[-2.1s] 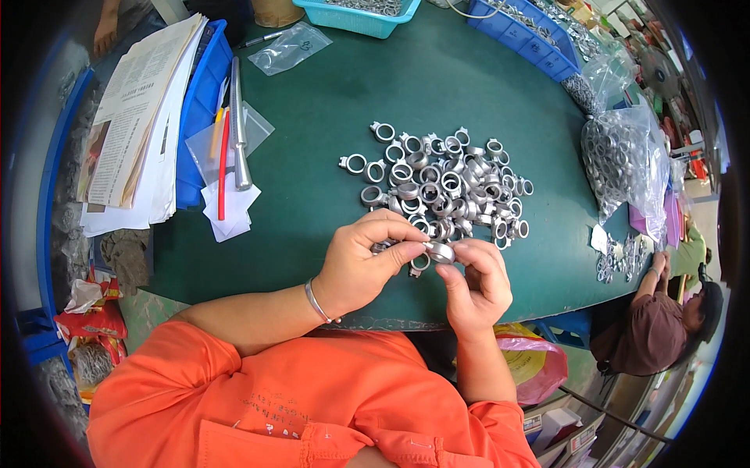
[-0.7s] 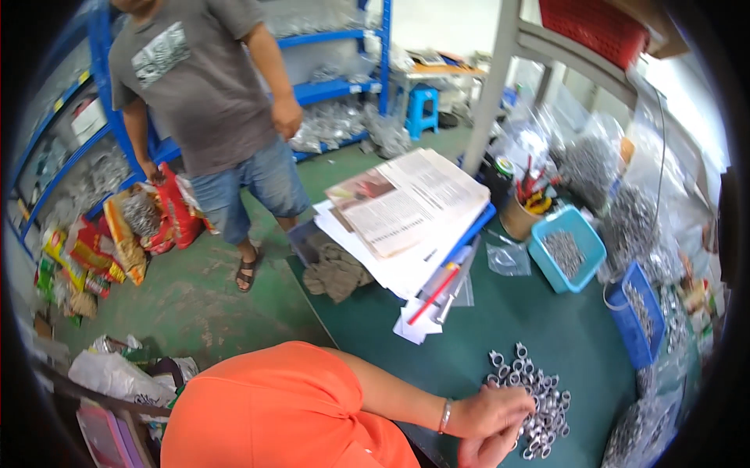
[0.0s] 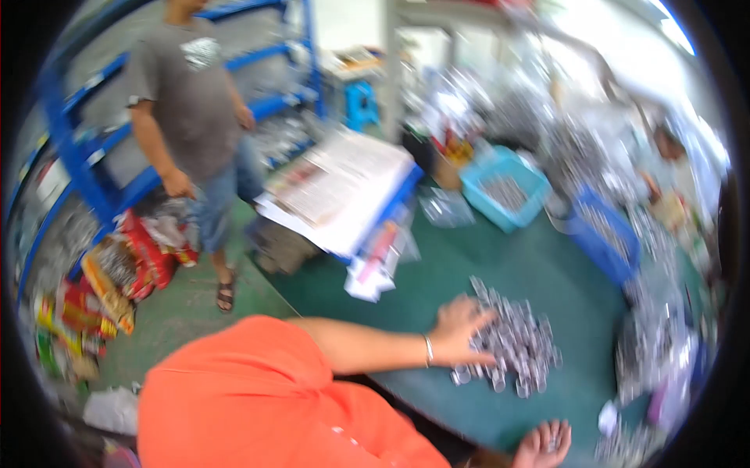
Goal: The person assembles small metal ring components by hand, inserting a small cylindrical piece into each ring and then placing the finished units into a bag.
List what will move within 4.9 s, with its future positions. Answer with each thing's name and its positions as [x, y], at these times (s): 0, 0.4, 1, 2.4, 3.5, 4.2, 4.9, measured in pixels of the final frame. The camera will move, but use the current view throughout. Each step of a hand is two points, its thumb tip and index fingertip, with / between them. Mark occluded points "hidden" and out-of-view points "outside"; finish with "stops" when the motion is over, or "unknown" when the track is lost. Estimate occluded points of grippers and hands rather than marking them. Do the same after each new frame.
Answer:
pile of metal rings: [516, 342] [516, 342] [516, 342] [493, 353] [517, 365] [505, 352] [498, 347]
handful of metal rings: [551, 443] outside outside hidden hidden hidden hidden
left hand: [487, 356]/[492, 313] [480, 336]/[485, 319] [481, 333]/[483, 314] [522, 327]/[544, 306] [500, 367]/[517, 354] [458, 403]/[504, 345] [479, 385]/[491, 372]
right hand: [571, 428]/[562, 432] outside outside [515, 345]/[534, 315] [474, 371]/[486, 357] [489, 393]/[536, 351] [528, 379]/[532, 377]

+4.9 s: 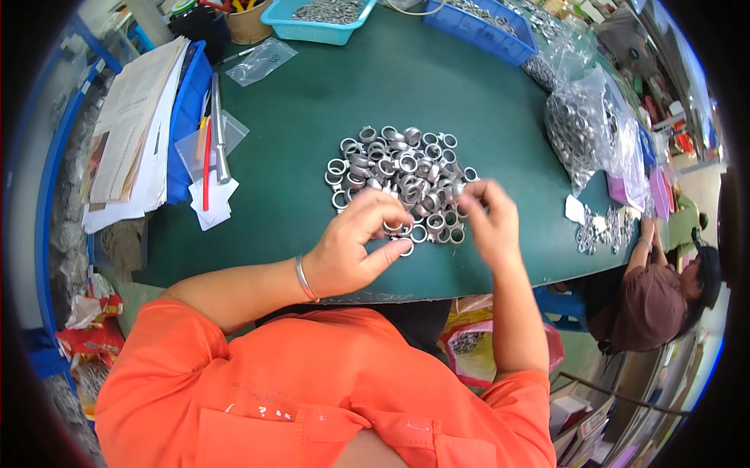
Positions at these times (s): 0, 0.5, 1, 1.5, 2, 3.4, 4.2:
silver metal ring: hidden [414, 267] [417, 274] [424, 270] [387, 272] hidden hidden
left hand: [403, 244]/[408, 223] [406, 270]/[407, 270] [400, 282]/[404, 276] [404, 270]/[406, 270] [398, 247]/[412, 263] [404, 279]/[408, 270] [405, 275]/[406, 277]
right hand: [461, 200]/[464, 197] [410, 284]/[420, 277] [436, 267]/[415, 260] [427, 282]/[439, 259] [419, 272]/[425, 260] [424, 279]/[429, 257] [443, 259]/[451, 255]

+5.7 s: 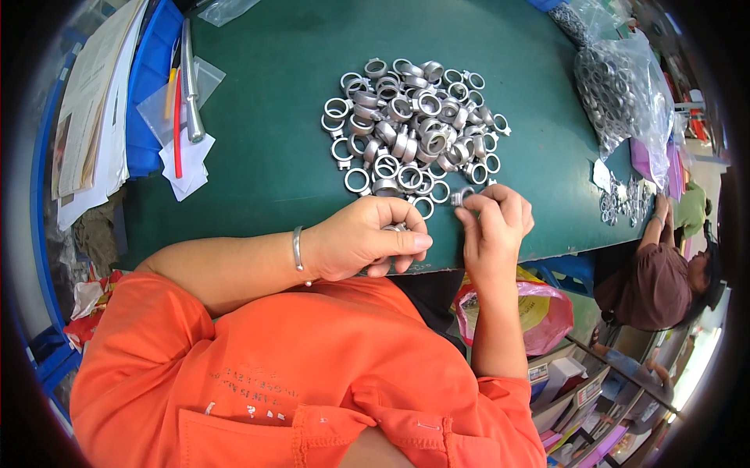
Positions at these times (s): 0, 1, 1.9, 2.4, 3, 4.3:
handful of metal rings: [396, 229] [396, 229] [397, 228] [394, 229] [390, 248] [396, 231]
silver metal ring: [463, 197] [443, 231] hidden hidden hidden hidden
silver metal ring: hidden hidden [440, 223] [436, 229] [426, 253] hidden
silver metal ring: hidden [491, 194] [491, 194] [491, 194] [491, 194] [439, 235]
left hand: [422, 236]/[420, 244] [424, 246]/[427, 232] [423, 244]/[423, 240] [423, 244]/[426, 238] [423, 225]/[438, 231] [418, 244]/[427, 227]
right hand: [468, 211]/[470, 200] [447, 245]/[463, 214] [447, 235]/[451, 233] [447, 237]/[438, 238] [429, 266]/[436, 267] [445, 243]/[453, 216]

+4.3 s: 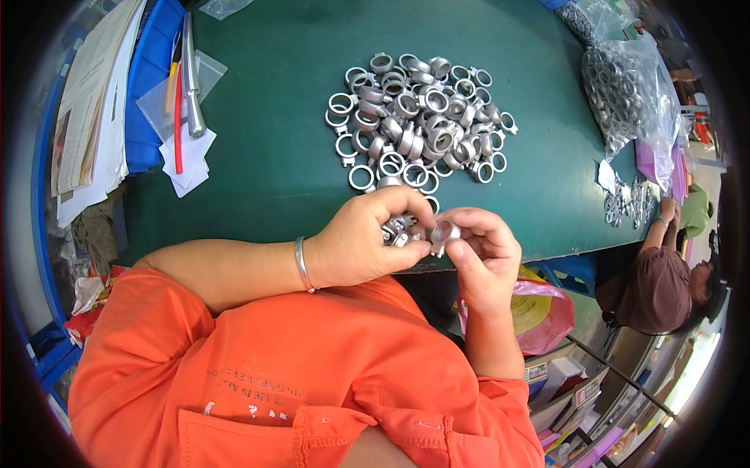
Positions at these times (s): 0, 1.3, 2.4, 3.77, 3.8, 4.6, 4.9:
silver metal ring: hidden [443, 231] [472, 223] hidden hidden hidden hidden
silver metal ring: hidden hidden [445, 199] [437, 227] [443, 225] [439, 232] [439, 234]
right hand: [450, 242]/[458, 215] [439, 250]/[449, 236] [444, 218]/[446, 210] [438, 238]/[435, 223] [436, 238]/[438, 221] [441, 231]/[432, 213] [443, 228]/[435, 209]

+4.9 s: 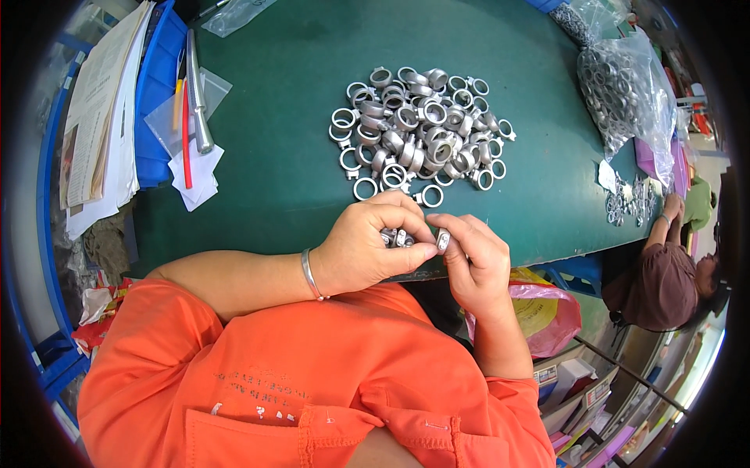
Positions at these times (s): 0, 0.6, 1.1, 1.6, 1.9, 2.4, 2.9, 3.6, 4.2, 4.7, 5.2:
handful of metal rings: [397, 238] [394, 237] [391, 235] [447, 256] [538, 309] hidden hidden hidden hidden hidden hidden
silver metal ring: [442, 241] [444, 241] [676, 119] hidden hidden hidden hidden hidden hidden hidden hidden
silver metal ring: hidden hidden hidden hidden hidden hidden hidden [431, 293] [392, 230] [385, 231] [389, 256]
silver metal ring: hidden hidden hidden hidden hidden [442, 212] [442, 212] [442, 212] [448, 211] [431, 229] [441, 244]
left hand: [424, 250]/[427, 243] [420, 249]/[420, 243] [420, 250]/[419, 245] [469, 263]/[499, 240] [492, 257]/[511, 258] [417, 296]/[431, 297] [399, 240]/[398, 235] [418, 273]/[425, 280] [425, 235]/[422, 239] [415, 241]/[422, 231] [409, 218]/[427, 237]
right hand: [445, 236]/[436, 217] [450, 234]/[444, 218] [677, 122]/[681, 119] [505, 199]/[451, 184] [559, 299]/[552, 291] [526, 283]/[534, 272] [441, 231]/[443, 217] [424, 304]/[438, 290] [452, 225]/[457, 218] [444, 238]/[437, 235] [445, 248]/[469, 251]

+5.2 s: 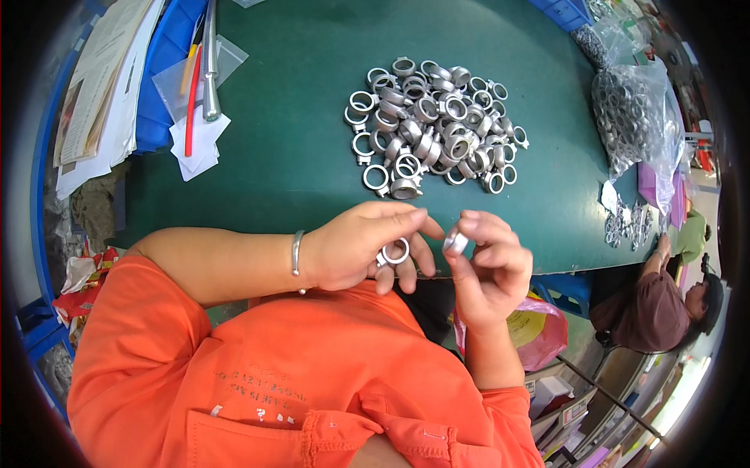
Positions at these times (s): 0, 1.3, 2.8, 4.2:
left hand: [420, 212]/[434, 236] [418, 238]/[425, 226] [420, 243]/[426, 235] [428, 229]/[428, 229]
right hand: [454, 248]/[480, 253] [427, 238]/[443, 207] [455, 233]/[455, 215] [429, 237]/[440, 232]

